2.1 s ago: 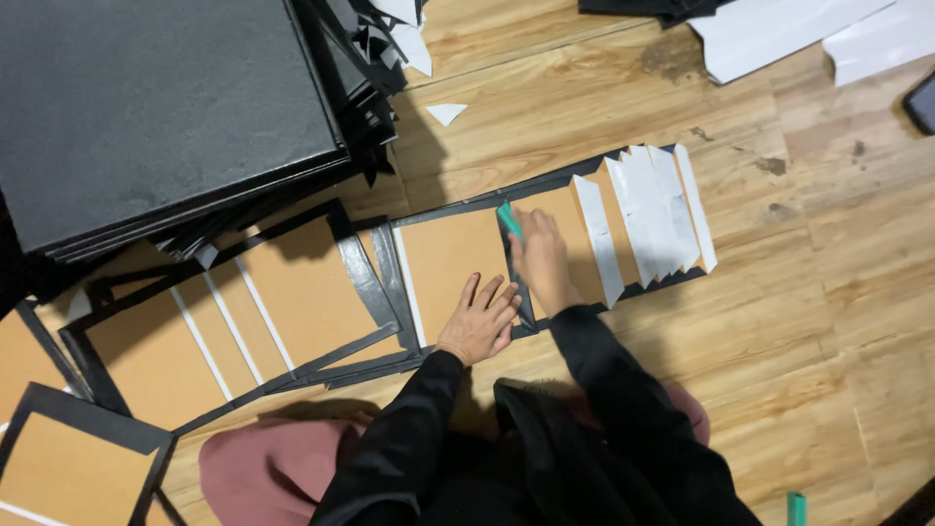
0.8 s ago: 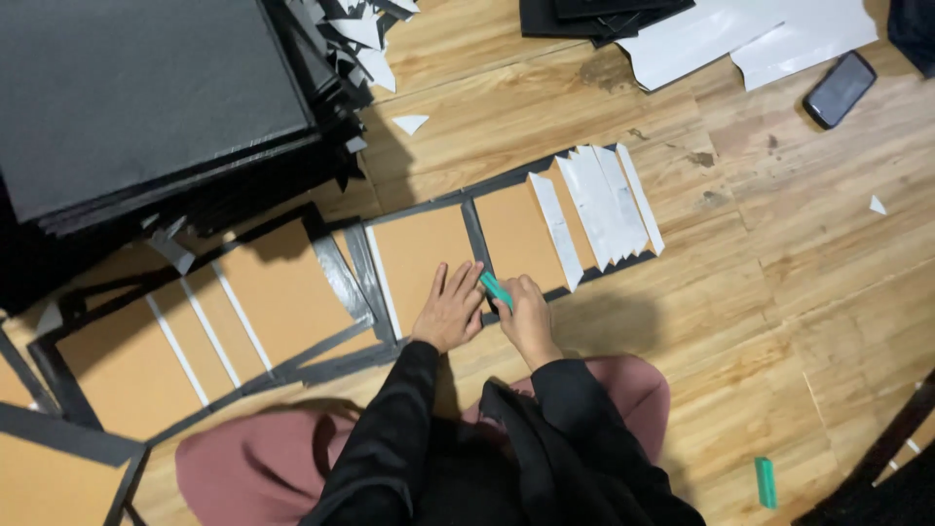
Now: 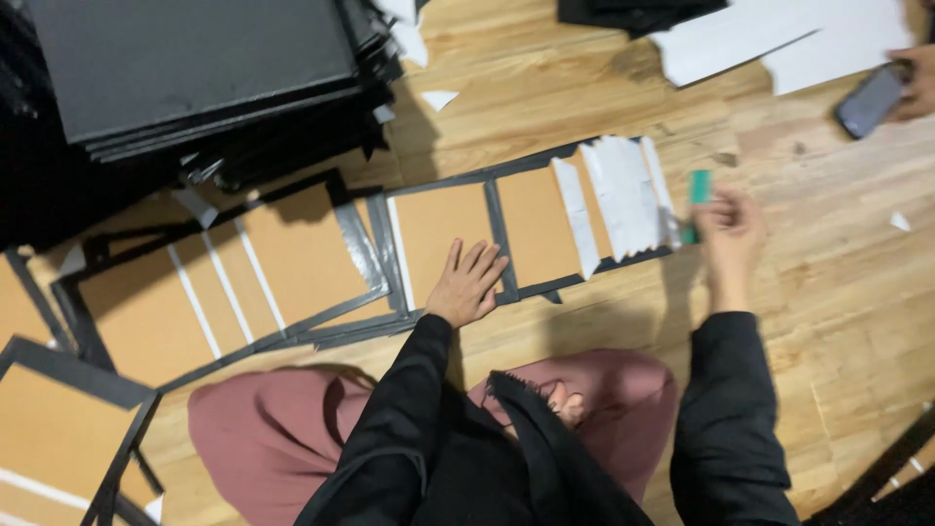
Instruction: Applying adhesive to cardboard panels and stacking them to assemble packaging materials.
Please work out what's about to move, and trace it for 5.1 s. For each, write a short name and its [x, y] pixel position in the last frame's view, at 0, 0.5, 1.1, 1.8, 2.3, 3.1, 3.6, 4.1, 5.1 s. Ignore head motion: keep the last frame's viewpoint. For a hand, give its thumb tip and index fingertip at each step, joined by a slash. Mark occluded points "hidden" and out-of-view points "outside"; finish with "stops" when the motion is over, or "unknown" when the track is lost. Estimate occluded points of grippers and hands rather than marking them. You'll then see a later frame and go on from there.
green plastic scraper: [700, 187] [493, 193] [499, 307] [377, 261] [513, 253] [606, 288] [551, 287] [542, 274] [502, 174]
black-edged cardboard panel with white stripes: [226, 286] [226, 286] [226, 286] [226, 282] [356, 261] [237, 280] stops
black-edged cardboard panel with white stripes: [536, 226] [536, 226] [536, 226] [536, 226] [536, 226] [536, 226] [482, 240] [466, 219] [450, 225]
left hand: [494, 292]/[508, 259] [492, 286]/[497, 250] [340, 259]/[305, 229] [197, 329]/[160, 318] [297, 312]/[279, 288] [487, 291]/[493, 252] [465, 305]/[464, 265] [530, 242]/[547, 233] [511, 273]/[519, 235]
right hand: [691, 212]/[708, 191] [498, 211]/[495, 191] [496, 321]/[495, 302] [362, 281]/[396, 262] [488, 270]/[510, 258] [569, 282]/[584, 282] [526, 292]/[550, 281] [526, 280]/[544, 257] [503, 183]/[509, 175]

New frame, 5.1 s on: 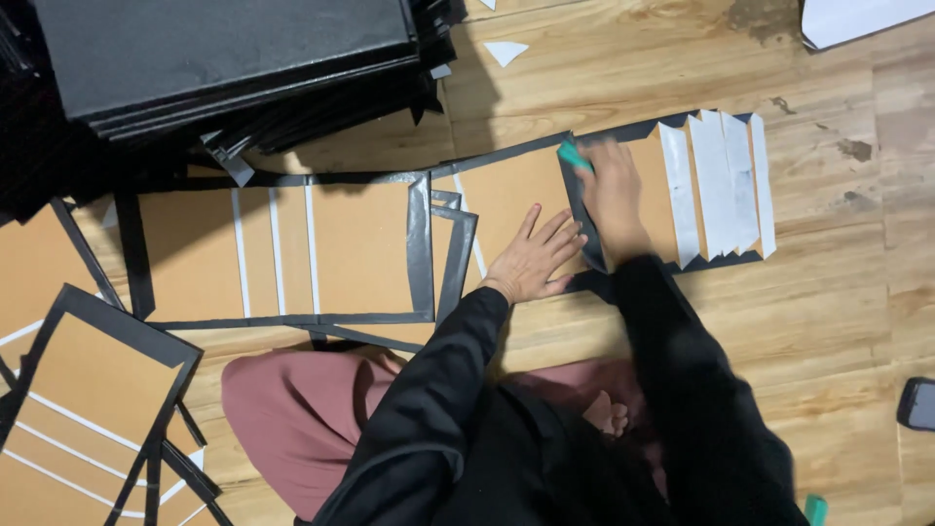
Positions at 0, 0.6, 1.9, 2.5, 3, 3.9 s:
green plastic scraper: [574, 158] [682, 271] [693, 278] [648, 278] [651, 255] [654, 208]
black-edged cardboard panel with white stripes: [649, 190] [617, 208] [588, 190] [576, 180] stops
left hand: [570, 276]/[585, 233] [574, 286]/[597, 254] [619, 256]/[653, 233] [610, 248]/[641, 226] [618, 261]/[637, 227] [594, 252]/[617, 218]
right hand: [574, 169]/[582, 158] [668, 285]/[682, 270] [715, 267]/[693, 253] [632, 284]/[638, 283] [650, 263]/[662, 250] [642, 228]/[656, 225]

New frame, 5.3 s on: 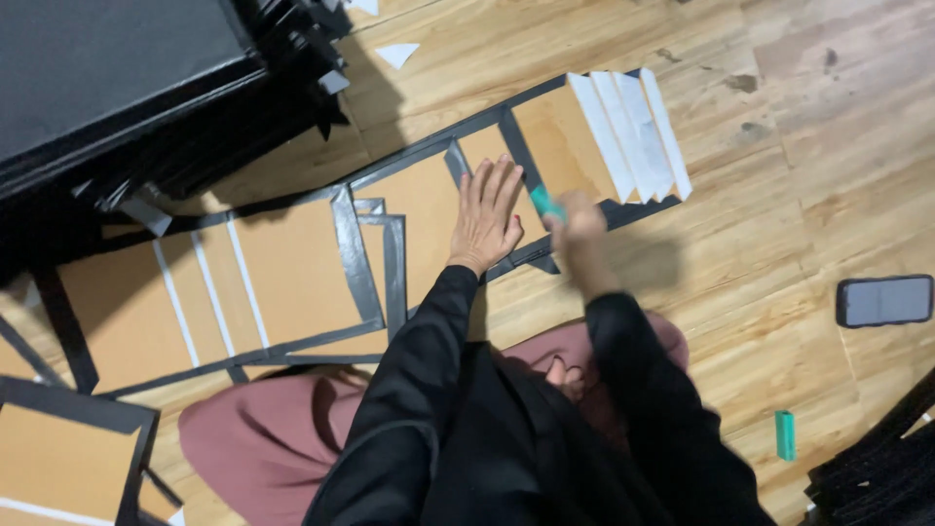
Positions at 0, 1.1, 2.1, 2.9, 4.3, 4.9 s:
green plastic scraper: [546, 205] [588, 219] [548, 152] [557, 215] [640, 206] [607, 220]
black-edged cardboard panel with white stripes: [562, 146] [513, 154] [501, 147] [501, 147] [447, 190] [413, 200]
black-edged cardboard panel with white stripes: hidden [575, 131] [575, 131] [575, 131] [546, 174] [518, 193]
left hand: [518, 219]/[524, 170] [580, 191]/[598, 183] [544, 214]/[550, 187] [532, 213]/[552, 175] [471, 262]/[486, 226] [465, 266]/[477, 228]
right hand: [539, 219]/[553, 209] [577, 235]/[579, 219] [546, 157]/[553, 150] [561, 226]/[576, 219] [610, 218]/[637, 211] [582, 241]/[598, 221]

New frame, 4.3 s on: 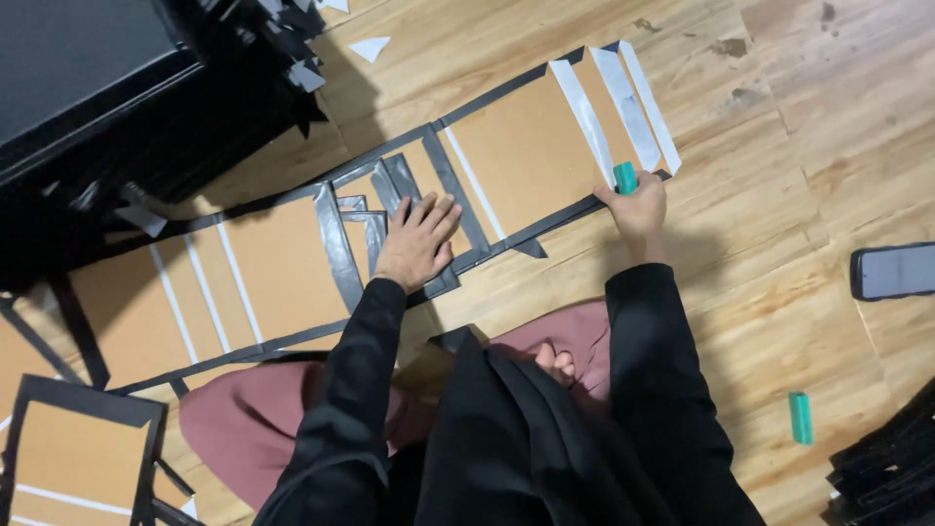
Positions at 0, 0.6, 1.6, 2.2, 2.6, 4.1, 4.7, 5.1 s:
green plastic scraper: [625, 178] [592, 196] [613, 170] [524, 105] [560, 192] [565, 231] [649, 175] [612, 173]
black-edged cardboard panel with white stripes: [424, 175] [389, 187] [392, 210] stops
black-edged cardboard panel with white stripes: [526, 153] [500, 175] [467, 165] [467, 165] [467, 165] [467, 165] [451, 177] [429, 182]
black-edged cardboard panel with white stripes: [606, 114] [606, 114] [606, 114] [606, 114] [606, 114] [606, 114] [557, 140] [522, 149]
left hand: [451, 246]/[462, 209] [443, 250]/[451, 211] [540, 210]/[556, 171] [536, 208]/[546, 178] [529, 202]/[535, 181] [532, 213]/[539, 183] [542, 232]/[545, 196] [508, 249]/[508, 207]
right hand: [594, 193]/[623, 185] [567, 219]/[585, 198] [610, 182]/[620, 160] [525, 125]/[528, 102] [557, 206]/[563, 187] [566, 236]/[565, 212] [619, 175]/[645, 162] [585, 174]/[610, 155]

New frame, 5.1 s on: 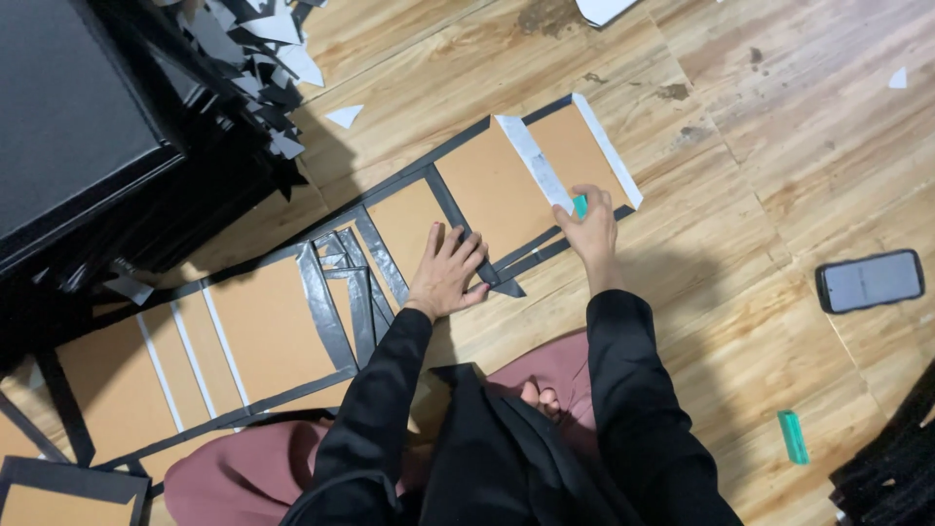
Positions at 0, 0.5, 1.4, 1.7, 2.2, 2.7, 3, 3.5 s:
green plastic scraper: [580, 206] [566, 202] [593, 191] [579, 179] [565, 183] [573, 180] [568, 190] [530, 234]
black-edged cardboard panel with white stripes: [494, 190] [487, 180] [460, 168] stops
left hand: [488, 285]/[485, 245] [492, 246]/[493, 218] [513, 218]/[533, 180] [514, 219]/[526, 183] [522, 212]/[521, 190] [515, 213]/[529, 187] [514, 219]/[523, 193] [501, 222]/[516, 193]
right hand: [555, 209]/[577, 190] [538, 214]/[556, 194] [592, 194]/[594, 169] [575, 191]/[586, 166] [559, 191]/[570, 174] [568, 188]/[579, 172] [564, 194]/[571, 176] [534, 241]/[536, 224]

